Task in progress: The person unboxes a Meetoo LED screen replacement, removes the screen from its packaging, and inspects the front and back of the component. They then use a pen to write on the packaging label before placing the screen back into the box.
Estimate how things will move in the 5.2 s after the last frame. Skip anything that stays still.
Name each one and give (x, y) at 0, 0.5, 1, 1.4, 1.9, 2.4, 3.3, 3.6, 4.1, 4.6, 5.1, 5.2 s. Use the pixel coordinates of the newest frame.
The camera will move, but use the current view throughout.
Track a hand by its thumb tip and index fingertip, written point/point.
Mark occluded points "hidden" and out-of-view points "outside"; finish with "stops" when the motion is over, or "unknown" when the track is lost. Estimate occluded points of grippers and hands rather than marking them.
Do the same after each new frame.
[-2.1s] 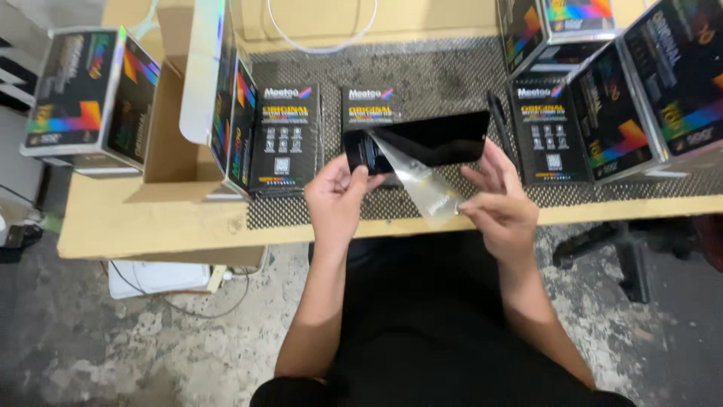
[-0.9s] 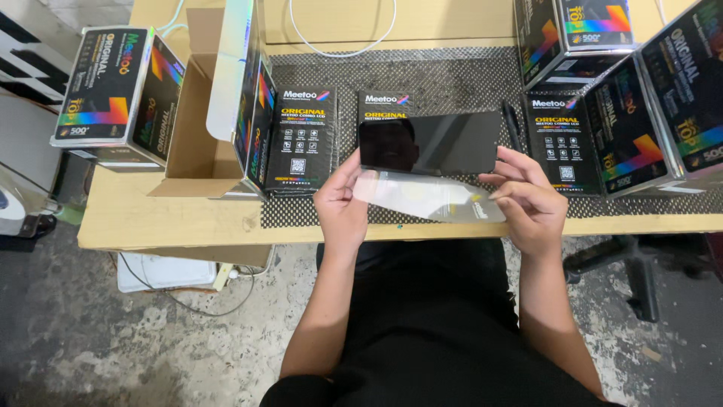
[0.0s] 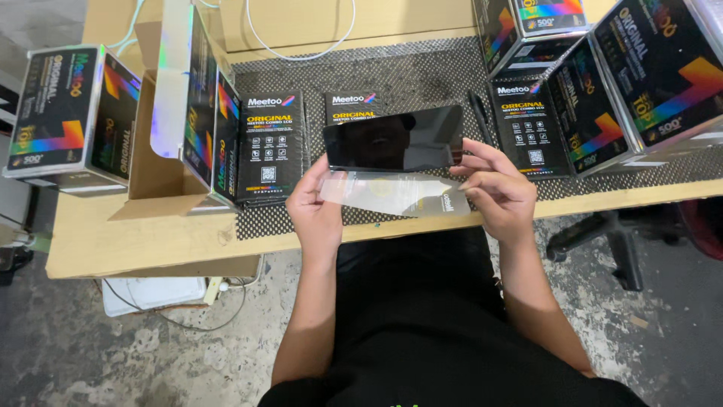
clear printed protective film: (393, 194) (398, 193) (399, 192) (397, 189) (397, 189) (396, 190) (397, 180) (401, 181) (399, 188) stops
right hand: (467, 191)/(466, 190) (468, 186)/(466, 187) (469, 190)/(468, 191) (472, 184)/(471, 187) (470, 189)/(468, 187) (468, 187)/(466, 189) (474, 181)/(469, 184) stops

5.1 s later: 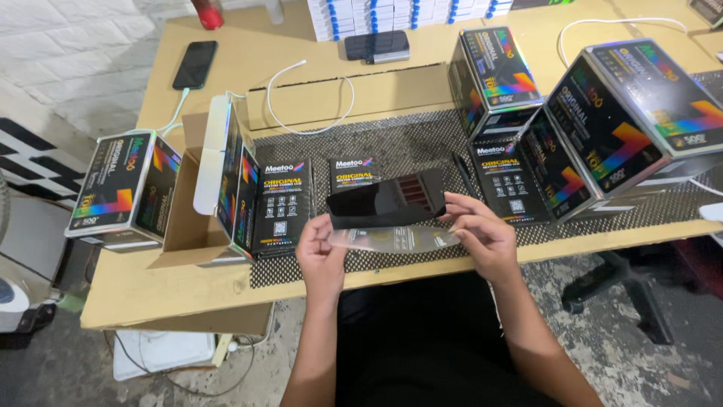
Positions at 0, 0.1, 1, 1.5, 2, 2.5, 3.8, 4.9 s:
phone LCD screen with flex cable: (386, 200) (386, 200) (387, 200) (387, 200) (387, 198) (389, 202) (386, 210) (397, 222)
clear printed protective film: (392, 239) (392, 241) (392, 241) (393, 241) (393, 240) (393, 243) (386, 210) (397, 223)

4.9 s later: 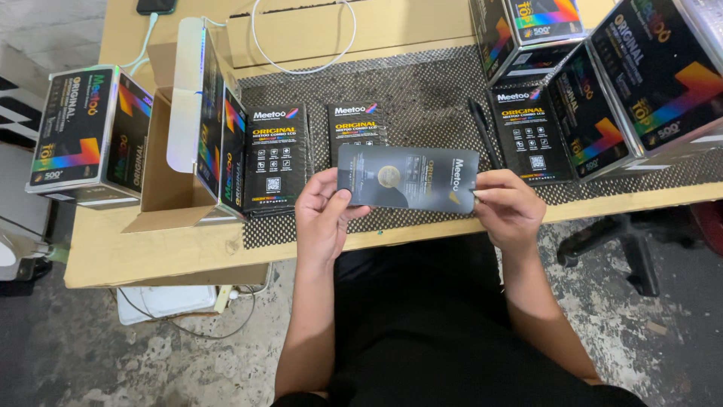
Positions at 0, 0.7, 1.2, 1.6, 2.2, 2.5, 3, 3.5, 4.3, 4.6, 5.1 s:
phone LCD screen with flex cable: (407, 177) (417, 183) (418, 197) (420, 202) (423, 208) (423, 208) (422, 209) (431, 216) (433, 217) (433, 218) (424, 196)
clear printed protective film: (407, 179) (417, 184) (418, 194) (420, 194) (423, 190) (423, 188) (422, 186) (433, 191) (435, 218) (433, 218) (424, 196)
left hand: (346, 191)/(343, 172) (362, 198)/(356, 171) (356, 189)/(368, 187) (351, 189)/(364, 188) (355, 191)/(363, 184) (350, 195)/(356, 187) (351, 195)/(357, 190) (366, 201)/(374, 195) (369, 200)/(354, 221) (370, 199)/(354, 220) (365, 191)/(351, 216)
right hand: (471, 203)/(477, 196) (484, 200)/(484, 202) (486, 195)/(485, 198) (486, 188)/(486, 191) (493, 179)/(493, 188) (493, 178)/(494, 185) (488, 176)/(489, 180) (500, 169)/(500, 173) (516, 235)/(511, 235) (510, 238)/(505, 239) (526, 233)/(524, 229)

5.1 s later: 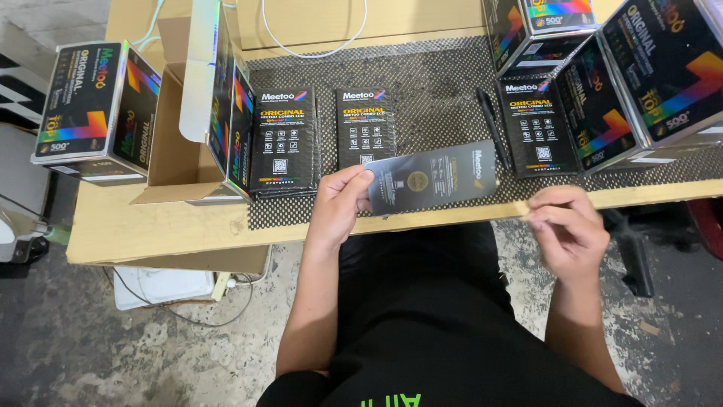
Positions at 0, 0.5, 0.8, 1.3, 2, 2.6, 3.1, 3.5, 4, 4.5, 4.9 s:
phone LCD screen with flex cable: (429, 179) (426, 169) (426, 168) (415, 152) (384, 121) (412, 137) (412, 140) (412, 137) (410, 129) (406, 127) (383, 147)
clear printed protective film: (429, 179) (426, 169) (426, 168) (415, 152) (384, 121) (412, 137) (412, 140) (412, 137) (410, 129) (406, 127) hidden
left hand: (371, 172)/(356, 197) (368, 176)/(376, 166) (368, 176)/(377, 164) (356, 171)/(366, 158) (378, 187)/(362, 165) (392, 202)/(379, 178) (398, 201)/(386, 178) (397, 201)/(385, 178) (397, 192)/(372, 143) (403, 193)/(403, 159) (405, 211)/(387, 158)
right hand: (530, 218)/(529, 213) (413, 262)/(394, 182) (427, 249)/(416, 173) (501, 201)/(505, 149) (417, 185)/(407, 155) (419, 190)/(407, 176) (422, 190)/(409, 179) (421, 190)/(408, 180) (422, 188)/(408, 173) (418, 186)/(407, 159) (400, 203)/(400, 166)

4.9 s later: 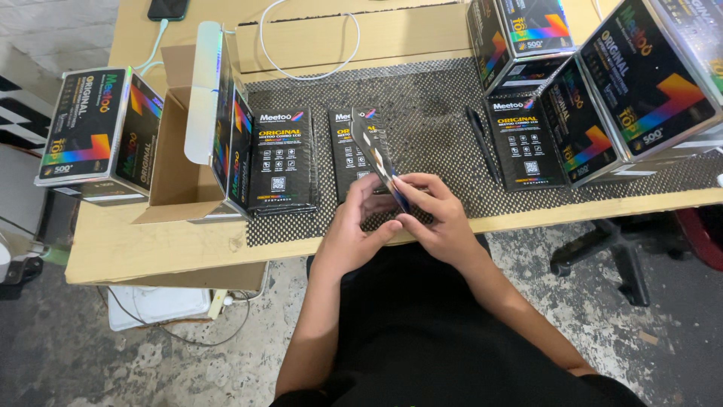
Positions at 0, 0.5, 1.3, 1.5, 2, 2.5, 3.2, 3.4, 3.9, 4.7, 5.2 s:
black pen: (482, 144) (482, 144) (482, 144) (482, 144) (482, 144) (482, 144) (482, 144) (482, 144) (482, 144) (477, 130) (473, 121)
black Meetoo packaging sleeve: (352, 150) (352, 150) (352, 150) (405, 150) (398, 150) (386, 164) stops
left hand: (401, 224)/(382, 173) (374, 201)/(369, 165) (357, 189)/(345, 154) (364, 189)/(352, 153) (367, 189)/(359, 163) (363, 185)/(369, 167) (373, 193)/(378, 187) (375, 194)/(382, 193) stops
right hand: (396, 216)/(395, 181) (390, 225)/(394, 178) (401, 206)/(395, 176) (402, 203)/(398, 175) (403, 203)/(400, 178) (398, 210)/(401, 181) (403, 206)/(408, 197) (407, 205)/(409, 194) (414, 200)/(409, 179) (463, 148)/(469, 87) (474, 145)/(465, 95)

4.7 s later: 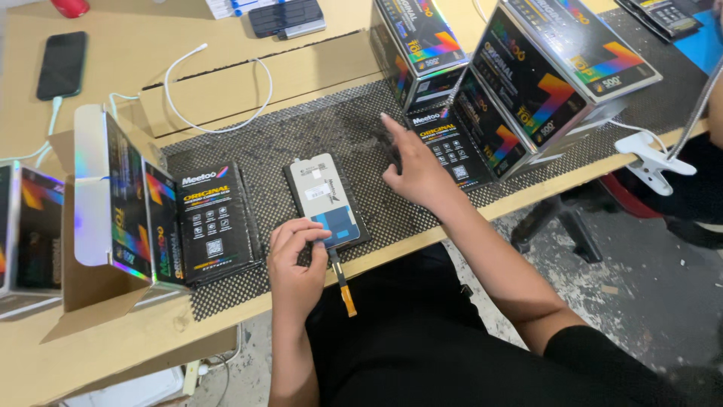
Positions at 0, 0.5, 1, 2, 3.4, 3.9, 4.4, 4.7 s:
black pen: (402, 151) (396, 145) (408, 154) (381, 169) (365, 160) stops
left hand: (320, 241)/(329, 236) (321, 242)/(328, 237) (318, 242)/(326, 235) (334, 254)/(342, 232) (346, 247)/(344, 228) stops
right hand: (394, 172)/(385, 115) (403, 166)/(383, 123) (377, 157)/(397, 107) (337, 182)/(335, 172) (328, 190)/(332, 182) stops

